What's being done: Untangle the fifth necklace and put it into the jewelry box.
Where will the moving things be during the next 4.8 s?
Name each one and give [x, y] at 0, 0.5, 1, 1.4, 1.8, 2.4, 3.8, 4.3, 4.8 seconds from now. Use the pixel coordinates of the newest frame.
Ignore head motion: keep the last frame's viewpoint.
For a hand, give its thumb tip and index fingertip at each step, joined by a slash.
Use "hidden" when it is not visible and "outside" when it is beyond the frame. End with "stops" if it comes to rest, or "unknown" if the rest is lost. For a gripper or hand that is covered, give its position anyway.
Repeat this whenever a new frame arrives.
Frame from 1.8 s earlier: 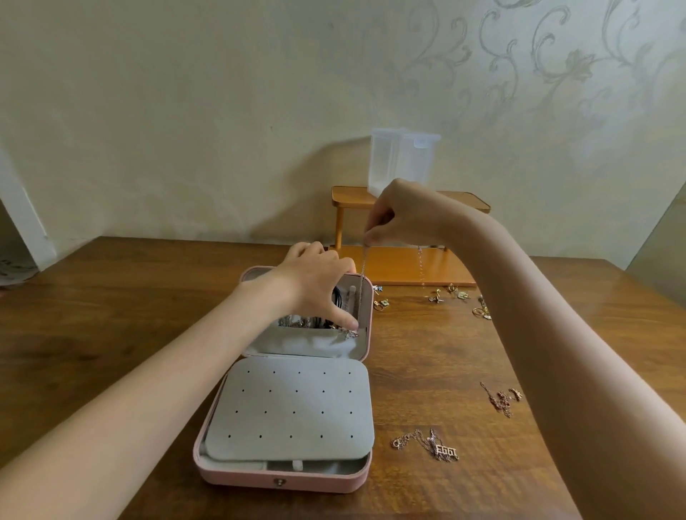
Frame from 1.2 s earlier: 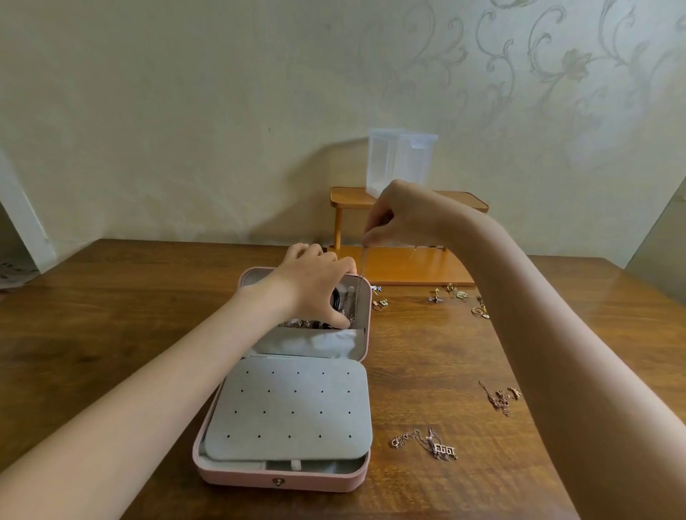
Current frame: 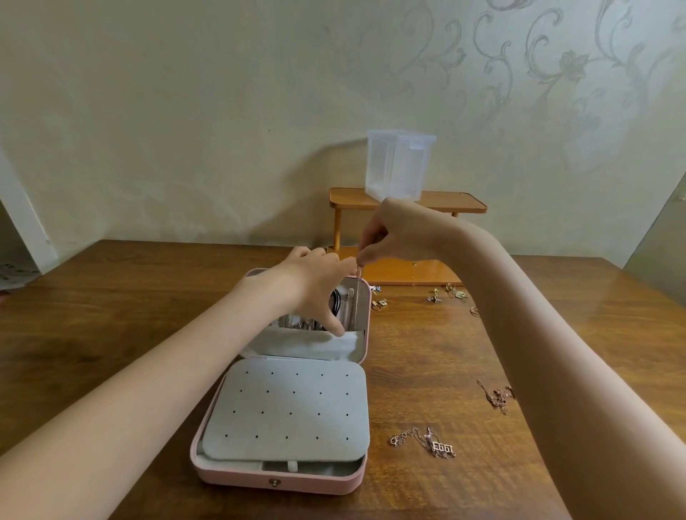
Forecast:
pink jewelry box: [286, 389] [287, 389] [287, 389] [287, 388] [286, 388] [286, 390] [288, 385] [292, 379] [294, 377]
thin silver pendant necklace: [355, 297] [350, 303] [352, 308] [349, 305] [343, 312] [350, 308] [341, 305] [337, 303] [337, 309]
left hand: [354, 329]/[355, 270] [357, 291]/[357, 282] [356, 292]/[362, 278] [352, 303]/[349, 272] [347, 284]/[336, 278] [350, 282]/[356, 271] [356, 277]/[348, 267] [351, 273]/[342, 263] [348, 273]/[340, 263]
right hand: [350, 256]/[352, 257] [354, 254]/[356, 256] [363, 298]/[378, 300] [351, 323]/[347, 312] [339, 318]/[351, 332] [357, 271]/[379, 289] [347, 306]/[344, 305] [340, 328]/[336, 316] [337, 326]/[332, 326]

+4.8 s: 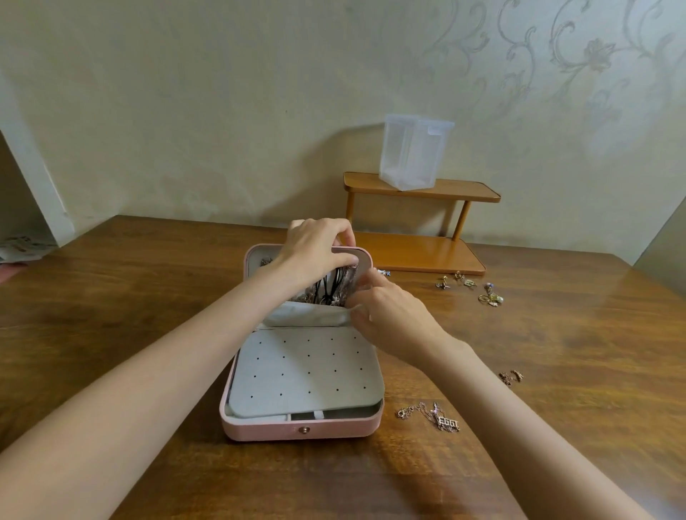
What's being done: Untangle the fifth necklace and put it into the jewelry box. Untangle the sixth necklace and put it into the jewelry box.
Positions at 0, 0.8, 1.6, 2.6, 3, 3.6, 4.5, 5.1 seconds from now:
pink jewelry box: [307, 350] [308, 349] [298, 362] stops
silver necklace with letter pendant: [431, 416] [431, 416] [431, 416] [432, 416] [421, 358] [424, 246] [392, 237] [368, 228]
left hand: [362, 253]/[354, 243] [365, 253]/[356, 242] [360, 257]/[350, 276] [430, 337]/[433, 340] [421, 294]/[425, 288] [389, 248]/[402, 261] [409, 161]/[409, 163] [290, 284]/[292, 288]
right hand: [350, 303]/[345, 304] [352, 292]/[354, 293] [393, 267]/[381, 274] [434, 395]/[437, 397] [418, 285]/[414, 284] [490, 248]/[479, 241] [417, 192]/[401, 197] [373, 133]/[367, 137]

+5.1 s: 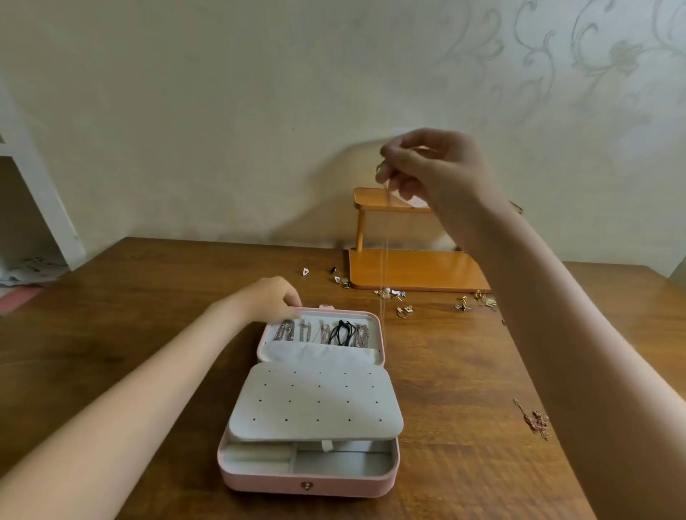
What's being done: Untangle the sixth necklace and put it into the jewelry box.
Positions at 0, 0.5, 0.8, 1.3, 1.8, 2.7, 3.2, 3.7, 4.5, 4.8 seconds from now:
pink jewelry box: [315, 401] [316, 394] [324, 390] [359, 384] stops
silver necklace with letter pendant: [384, 257] [347, 197] [338, 224] [340, 236] [337, 253] [346, 279] [351, 302] [353, 299] [356, 293] [344, 301]
left hand: [300, 311]/[303, 314] [303, 267]/[305, 270] [308, 259]/[309, 262] [330, 261]/[337, 264] [348, 272]/[351, 266] [339, 280]/[352, 267] [339, 290]/[351, 267] [329, 282]/[332, 263] [339, 275]/[347, 265] [332, 268]/[346, 263]
right hand: [388, 155]/[381, 159] [363, 85]/[356, 87] [342, 102]/[335, 105] [341, 140]/[335, 144] [344, 170]/[338, 174] [371, 224]/[351, 234] [362, 281]/[349, 292] [306, 259]/[294, 267] [381, 269]/[368, 276] [360, 276]/[347, 285]

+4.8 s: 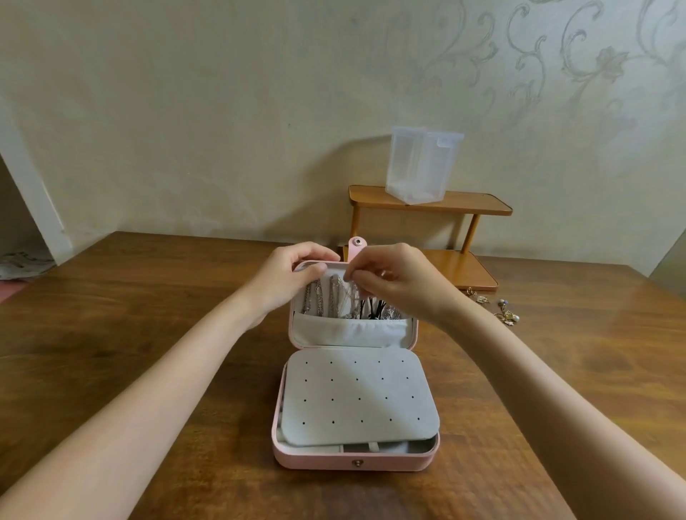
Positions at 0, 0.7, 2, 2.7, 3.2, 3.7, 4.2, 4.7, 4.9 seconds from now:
silver necklace with letter pendant: [341, 295] [341, 314] stops
rose gold necklace: [523, 411] [523, 411] [482, 258] [408, 247] [386, 274] [386, 265] [399, 270] [404, 273] [396, 277]
left hand: [328, 263]/[342, 258] [335, 287]/[338, 282] [455, 273]/[469, 277] [395, 254]/[404, 256] [385, 272]/[397, 257] [381, 246]/[382, 238] [391, 254]/[395, 244] [402, 261]/[403, 258] [397, 256]/[400, 253]
right hand: [357, 270]/[343, 279] [423, 291]/[422, 298] [462, 220]/[456, 227] [437, 236]/[431, 237] [410, 260]/[403, 264] [384, 249]/[382, 248] [389, 255]/[391, 261] [402, 253]/[408, 253] [397, 259]/[405, 248]

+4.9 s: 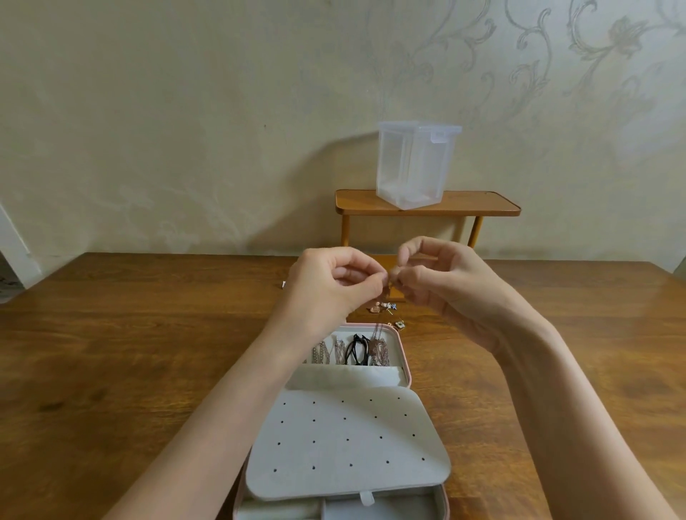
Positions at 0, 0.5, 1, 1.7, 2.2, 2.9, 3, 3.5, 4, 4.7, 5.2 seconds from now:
rose gold necklace: [382, 314] [389, 309] [394, 311] [391, 334] [411, 324] [405, 356] [411, 347] [397, 329] [396, 323] [384, 319] [396, 309]
left hand: [386, 279]/[390, 276] [389, 271]/[391, 262] [397, 270]/[388, 260] [404, 275]/[397, 277] [406, 272]/[416, 262] [395, 276]/[377, 249] [395, 268]/[383, 242] [407, 268]/[397, 266] [414, 283]/[411, 269] [393, 262]/[399, 264] [390, 271]/[407, 258]
right hand: [387, 282]/[395, 269] [393, 277]/[388, 281] [394, 276]/[392, 284] [401, 281]/[400, 300] [407, 269]/[410, 284] [408, 288]/[409, 301] [414, 280]/[413, 292] [403, 272]/[410, 290] [399, 277]/[405, 288] [392, 286]/[384, 292] [426, 264]/[414, 273]

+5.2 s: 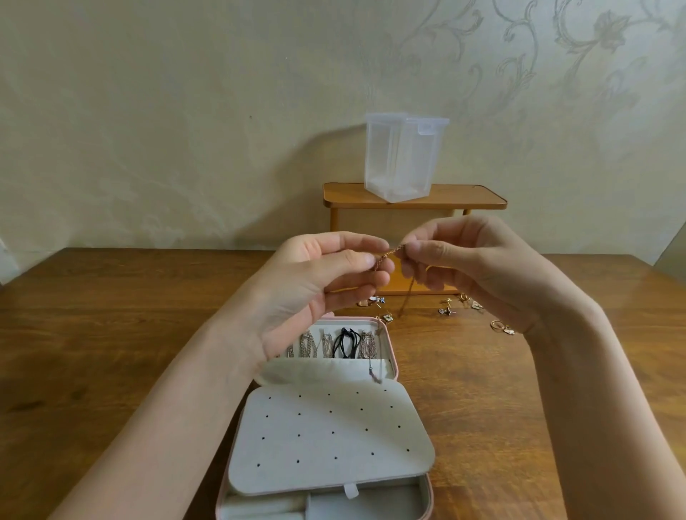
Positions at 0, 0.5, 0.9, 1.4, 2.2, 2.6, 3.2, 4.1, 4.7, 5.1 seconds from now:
rose gold necklace: [381, 300] [380, 300] [361, 300] [365, 299] [368, 305] [359, 345] [362, 339] [369, 348] [365, 342] [354, 317]
left hand: [375, 262]/[392, 248] [380, 255]/[392, 244] [371, 252]/[380, 243] [380, 253]/[388, 244] [370, 260]/[372, 255] [385, 299]/[377, 302] [383, 284]/[376, 286] [396, 294]/[398, 291] [384, 290]/[371, 292] [368, 259]/[368, 260]
right hand: [410, 254]/[398, 263] [397, 257]/[389, 260] [372, 259]/[373, 257] [372, 251]/[378, 264] [360, 264]/[368, 256] [364, 302]/[362, 296] [362, 295]/[367, 287] [367, 301]/[371, 292] [358, 295]/[367, 287] [354, 259]/[357, 260]

